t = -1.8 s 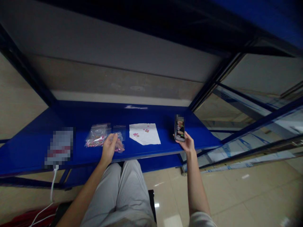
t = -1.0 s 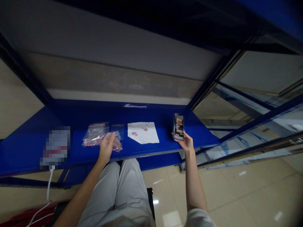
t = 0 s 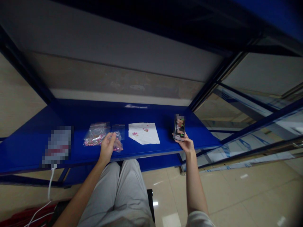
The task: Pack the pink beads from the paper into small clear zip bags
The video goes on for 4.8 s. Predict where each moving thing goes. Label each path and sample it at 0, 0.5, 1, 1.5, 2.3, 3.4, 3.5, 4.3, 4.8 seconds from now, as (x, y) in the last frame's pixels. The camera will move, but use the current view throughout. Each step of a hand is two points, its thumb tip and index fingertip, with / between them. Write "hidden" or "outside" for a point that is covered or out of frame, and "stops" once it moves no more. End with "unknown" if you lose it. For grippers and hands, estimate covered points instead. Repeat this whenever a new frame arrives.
small clear zip bag with pink beads: (117, 143) (117, 143) (117, 147) (99, 190) (112, 147) (108, 144) stops
left hand: (117, 134)/(116, 137) (116, 134)/(116, 137) (114, 141)/(117, 142) (103, 180)/(102, 187) (115, 137)/(115, 142) (109, 136)/(112, 139) (109, 136)/(111, 139) (108, 136)/(112, 140) (107, 136)/(110, 141)
right hand: (181, 139)/(180, 128) (178, 139)/(179, 128) (178, 138)/(179, 127) (178, 138)/(178, 128) (178, 136)/(177, 128) (180, 132)/(182, 132) (181, 132)/(183, 132) (180, 137)/(179, 130) (181, 137)/(180, 131)

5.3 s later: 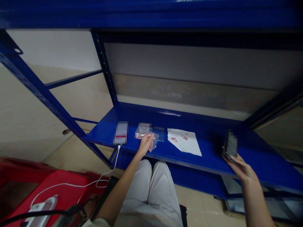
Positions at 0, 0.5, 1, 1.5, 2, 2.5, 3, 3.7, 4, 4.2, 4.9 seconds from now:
black smartphone: (231, 146) (233, 147) (239, 151) (238, 151) (238, 151) (243, 154) stops
small clear zip bag with pink beads: (153, 142) (153, 143) (154, 142) (154, 142) (154, 140) (157, 148) (159, 140) (161, 143) (161, 136) (166, 141) (164, 141)
left hand: (154, 134)/(154, 139) (154, 134)/(154, 139) (155, 134)/(155, 139) (155, 134)/(156, 139) (149, 134)/(153, 133) (158, 140)/(159, 140) (154, 133)/(157, 132) (157, 133)/(160, 133) (160, 133)/(163, 131) (166, 135)/(168, 132) (169, 142)/(172, 135)
right hand: (231, 157)/(230, 147) (245, 151)/(231, 147) (243, 146)/(242, 149) unknown

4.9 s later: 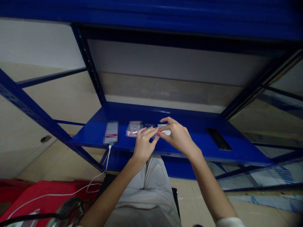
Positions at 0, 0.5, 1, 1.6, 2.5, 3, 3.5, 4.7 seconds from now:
small clear zip bag with pink beads: (154, 134) (150, 133) (148, 129) (149, 128) (153, 137) (150, 133) (148, 131) (152, 138)
left hand: (158, 135)/(161, 128) (150, 125)/(151, 126) (145, 121)/(146, 123) (150, 122)/(151, 119) (162, 139)/(163, 134) (150, 128)/(153, 128) (139, 124)/(144, 120) (153, 132)/(154, 130)
right hand: (159, 132)/(157, 133) (174, 122)/(172, 121) (174, 133)/(174, 133) (175, 129)/(175, 129) (159, 137)/(156, 124) (172, 128)/(170, 126) (173, 134)/(171, 133) (168, 132)/(164, 131)

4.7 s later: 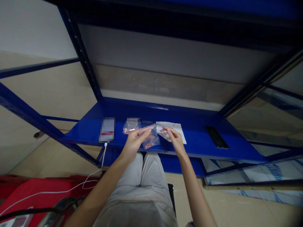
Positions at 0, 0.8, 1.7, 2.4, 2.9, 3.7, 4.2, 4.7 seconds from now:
small clear zip bag with pink beads: (150, 137) (162, 145) (170, 157) (158, 148) (153, 140) (146, 145) (134, 123) (133, 126)
left hand: (152, 131)/(153, 128) (157, 135)/(156, 136) (164, 141)/(163, 140) (155, 139)/(156, 138) (150, 133)/(151, 135) (143, 136)/(145, 138) (133, 113)/(134, 113) (152, 130)/(152, 126)
right hand: (167, 130)/(163, 128) (167, 134)/(165, 135) (172, 139)/(168, 141) (161, 137)/(160, 139) (157, 134)/(156, 139) (151, 137)/(149, 140) (159, 136)/(159, 133) (166, 135)/(163, 133)

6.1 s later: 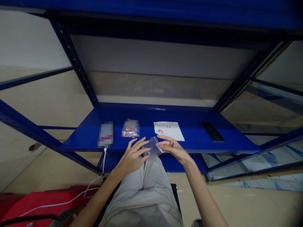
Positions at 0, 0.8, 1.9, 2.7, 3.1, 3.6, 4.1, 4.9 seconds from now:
small clear zip bag: (154, 147) (155, 142) (155, 136) (149, 134) (157, 141) (152, 141) (155, 147) (148, 137)
left hand: (148, 156)/(151, 151) (153, 145)/(155, 149) (153, 141)/(154, 144) (155, 139)/(154, 143) (154, 142)/(155, 146) (152, 143)/(154, 148) (156, 154)/(158, 138) (152, 139)/(150, 131)
right hand: (161, 146)/(157, 137) (155, 151)/(156, 138) (159, 143)/(160, 138) (156, 141)/(154, 141) (163, 140)/(161, 140) (159, 143)/(154, 144) (152, 152)/(151, 144) (163, 128)/(163, 128)

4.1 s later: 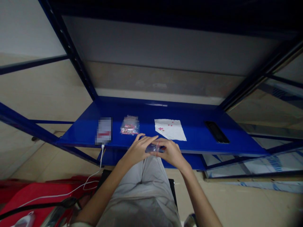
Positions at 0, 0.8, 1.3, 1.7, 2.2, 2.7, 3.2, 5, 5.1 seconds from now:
small clear zip bag: (154, 148) (147, 136) (147, 138) (145, 139) (143, 143) (139, 143) (137, 146) (141, 144) (141, 144)
left hand: (155, 154)/(158, 138) (151, 139)/(150, 130) (151, 139)/(149, 132) (148, 141)/(148, 135) (148, 145)/(147, 136) (144, 140)/(144, 136) (140, 141)/(143, 136) (148, 146)/(146, 143) (147, 146)/(145, 143)
right hand: (152, 153)/(150, 143) (165, 127)/(165, 126) (165, 128)/(162, 127) (174, 123)/(172, 123) (157, 134)/(159, 121) (165, 128)/(162, 123) (168, 124)/(168, 124) (162, 129)/(163, 128) (162, 128)/(164, 129)

